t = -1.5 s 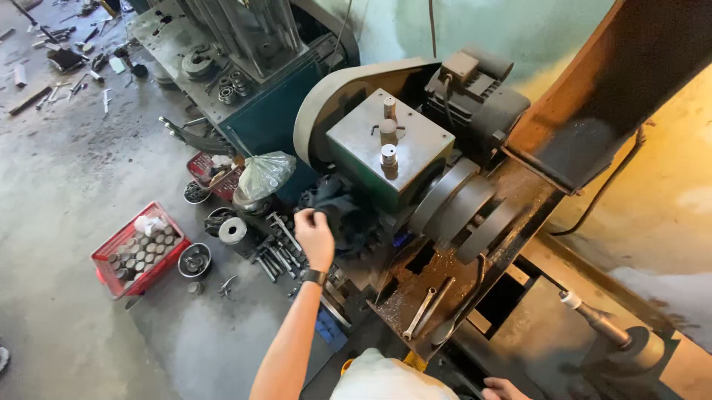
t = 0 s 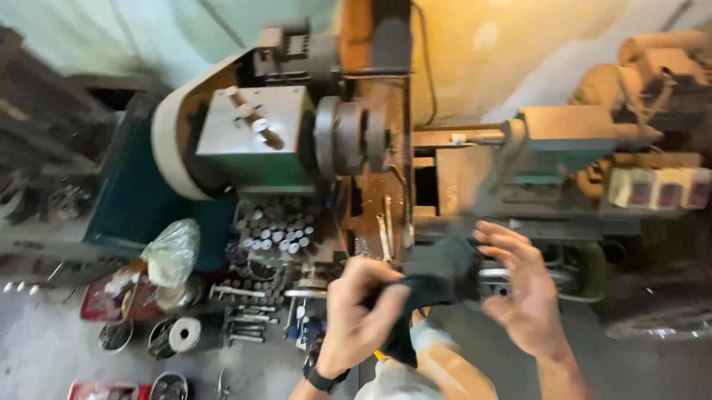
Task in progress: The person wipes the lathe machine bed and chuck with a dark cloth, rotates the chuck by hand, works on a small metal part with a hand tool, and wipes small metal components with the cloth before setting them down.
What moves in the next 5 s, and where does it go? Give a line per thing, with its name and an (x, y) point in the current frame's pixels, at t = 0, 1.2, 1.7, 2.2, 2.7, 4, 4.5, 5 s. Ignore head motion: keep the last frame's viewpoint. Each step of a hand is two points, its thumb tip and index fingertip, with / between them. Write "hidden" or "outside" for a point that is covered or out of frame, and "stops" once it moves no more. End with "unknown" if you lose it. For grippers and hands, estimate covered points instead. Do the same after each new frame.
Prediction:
dark cloth: (428, 283) (437, 177) (431, 194) (439, 190) (436, 194) (519, 156) (441, 155) (439, 174)
round lathe chuck: (350, 136) (344, 150) (347, 142) (352, 137) (358, 134) (358, 134) (344, 150) (361, 127)
left hand: (400, 292)/(394, 280) (334, 110)/(314, 122) (335, 194)/(325, 180) (333, 105)/(320, 105) (351, 236)/(345, 216) (451, 157)/(446, 134) (339, 107)/(319, 120) (361, 230)/(351, 217)
right hand: (476, 298)/(489, 242) (400, 172)/(397, 137) (400, 172)/(390, 151) (401, 162)/(396, 147) (404, 160)/(400, 152) (567, 165)/(551, 187) (409, 160)/(409, 117) (405, 164)/(398, 139)

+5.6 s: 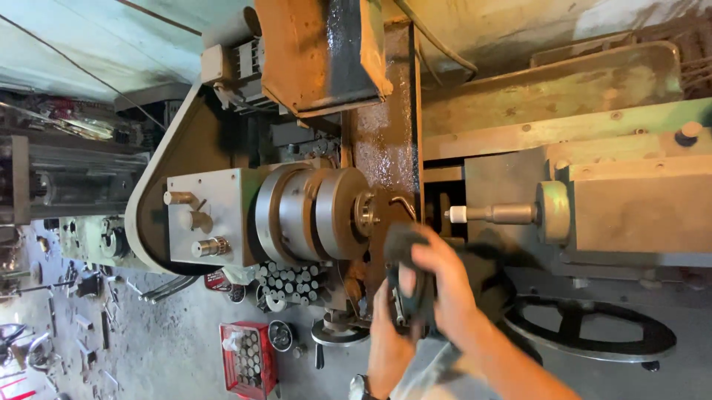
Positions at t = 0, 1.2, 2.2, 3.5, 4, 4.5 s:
dark cloth: (409, 272) (290, 283) (292, 302) (295, 269) (280, 297) (280, 297)
hollow metal gear sleeve: (216, 246) (230, 248) (223, 257) (223, 257) (222, 257) (238, 241)
silver cylindrical metal plug: (200, 249) (226, 241) hidden (248, 262) (225, 242) (239, 227)
left hand: (418, 321)/(390, 280) (290, 303)/(287, 291) (274, 303)/(272, 289) (315, 276)/(295, 262) (279, 314)/(260, 305) (287, 335)/(273, 325)
right hand: (420, 254)/(400, 232) (227, 259)/(212, 236) (296, 285)/(302, 292) (248, 268)/(240, 258) (226, 253)/(213, 242) (236, 240)/(230, 224)

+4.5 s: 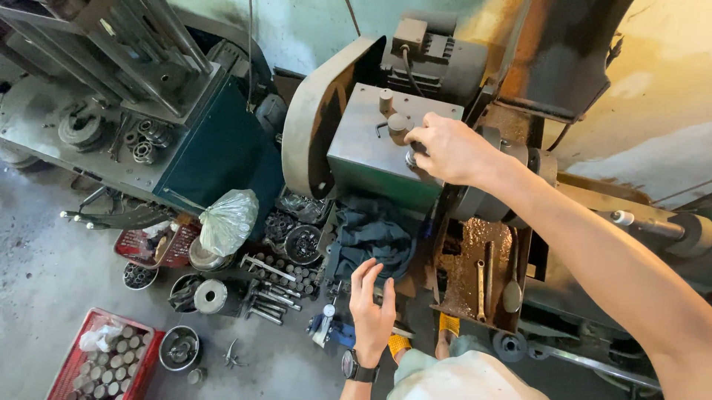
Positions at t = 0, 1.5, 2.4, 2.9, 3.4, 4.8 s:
hollow metal gear sleeve: (414, 159) (529, 257) (521, 207) (535, 197) (539, 194) hidden
silver cylindrical metal plug: (416, 148) (542, 262) (533, 213) (546, 203) (549, 199) hidden
left hand: (391, 283)/(383, 266) (593, 271)/(593, 228) (512, 141)/(516, 136) (507, 136)/(513, 137) (511, 135)/(517, 135) (513, 210)/(537, 193)
right hand: (417, 155)/(411, 141) (537, 275)/(540, 257) (527, 218)/(533, 205) (537, 202)/(543, 189) (540, 199)/(545, 185) (547, 150)/(498, 166)

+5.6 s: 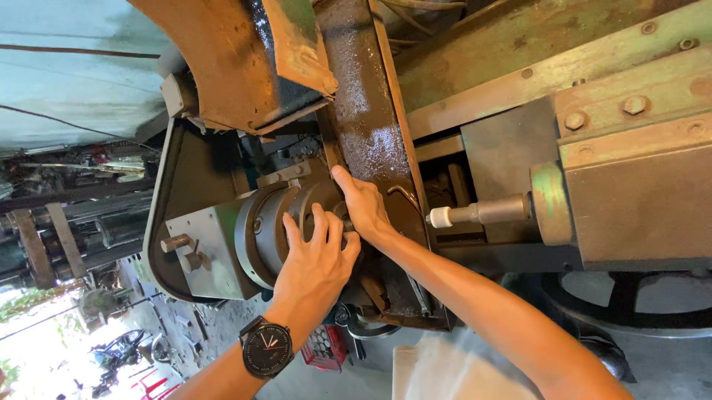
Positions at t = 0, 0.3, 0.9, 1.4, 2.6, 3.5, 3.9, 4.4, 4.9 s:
round lathe chuck: (295, 231) (294, 234) (302, 226) (301, 224) (298, 240) (276, 235) (285, 236) (276, 243) (263, 239)
metal spoon: hidden hidden hidden hidden hidden (424, 264) (431, 250) (416, 288) (381, 327)
left hand: (335, 257)/(340, 228) (338, 265)/(341, 232) (258, 251)/(234, 224) (260, 254)/(241, 225) (246, 242)/(233, 225) (257, 215)/(243, 205) (267, 218)/(250, 205) (267, 234)/(244, 220) (276, 269)/(257, 271)
right hand: (338, 172)/(333, 195) (330, 175)/(332, 190) (342, 172)/(335, 195) (340, 175)/(346, 200) (379, 201)/(380, 190) (422, 293)/(437, 271) (432, 268)/(441, 268) (420, 300)/(420, 311) (389, 334)/(367, 323)

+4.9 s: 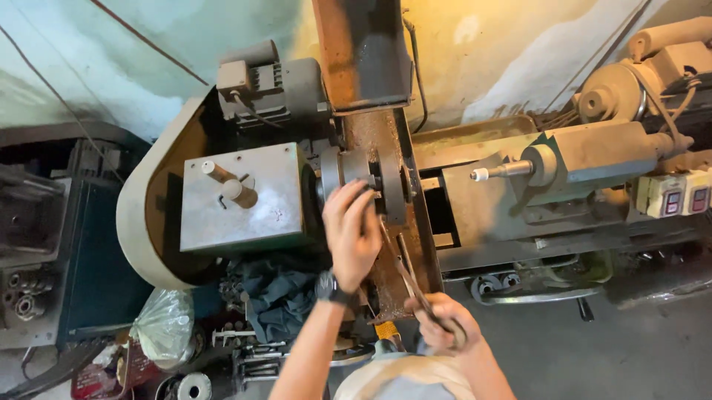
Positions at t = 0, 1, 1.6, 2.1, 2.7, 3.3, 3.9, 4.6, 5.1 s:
metal spoon: (428, 306) (401, 256) (398, 253) (396, 252) (400, 250) (390, 256) (435, 311) hidden hidden
left hand: (371, 205)/(371, 191) (415, 174)/(415, 169) (414, 173)/(412, 168) (417, 179)/(410, 165) (422, 186)/(408, 169) (426, 189)/(409, 171) (426, 177)/(406, 171) (440, 181)/(419, 179) (412, 171)/(407, 175)
right hand: (438, 311)/(409, 306) (401, 269)/(394, 261) (397, 267)/(393, 257) (393, 263)/(389, 262) (400, 264)/(398, 264) (388, 266)/(382, 264) (438, 304)/(431, 310) (413, 211)/(404, 198) unknown

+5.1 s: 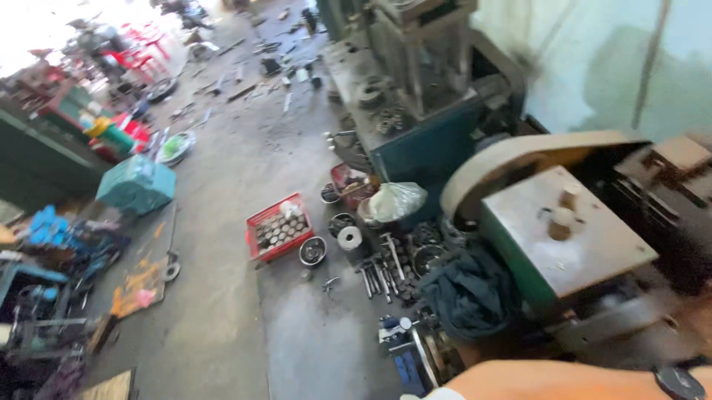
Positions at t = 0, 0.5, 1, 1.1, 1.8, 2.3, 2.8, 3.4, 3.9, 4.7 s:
dark cloth: (469, 294) (469, 294) (469, 294) (469, 294) (469, 294) (478, 272) (474, 267) stops
hollow metal gear sleeve: hidden outside (591, 242) (583, 235) (598, 241) stops
silver cylindrical metal plug: hidden (590, 324) (551, 214) (553, 216) (574, 223) stops
left hand: (711, 395)/(694, 387) (592, 342)/(598, 331) (550, 235)/(554, 209) (556, 238)/(559, 213) (469, 285)/(476, 264) (463, 300)/(469, 294) (490, 328)/(500, 315) outside outside outside

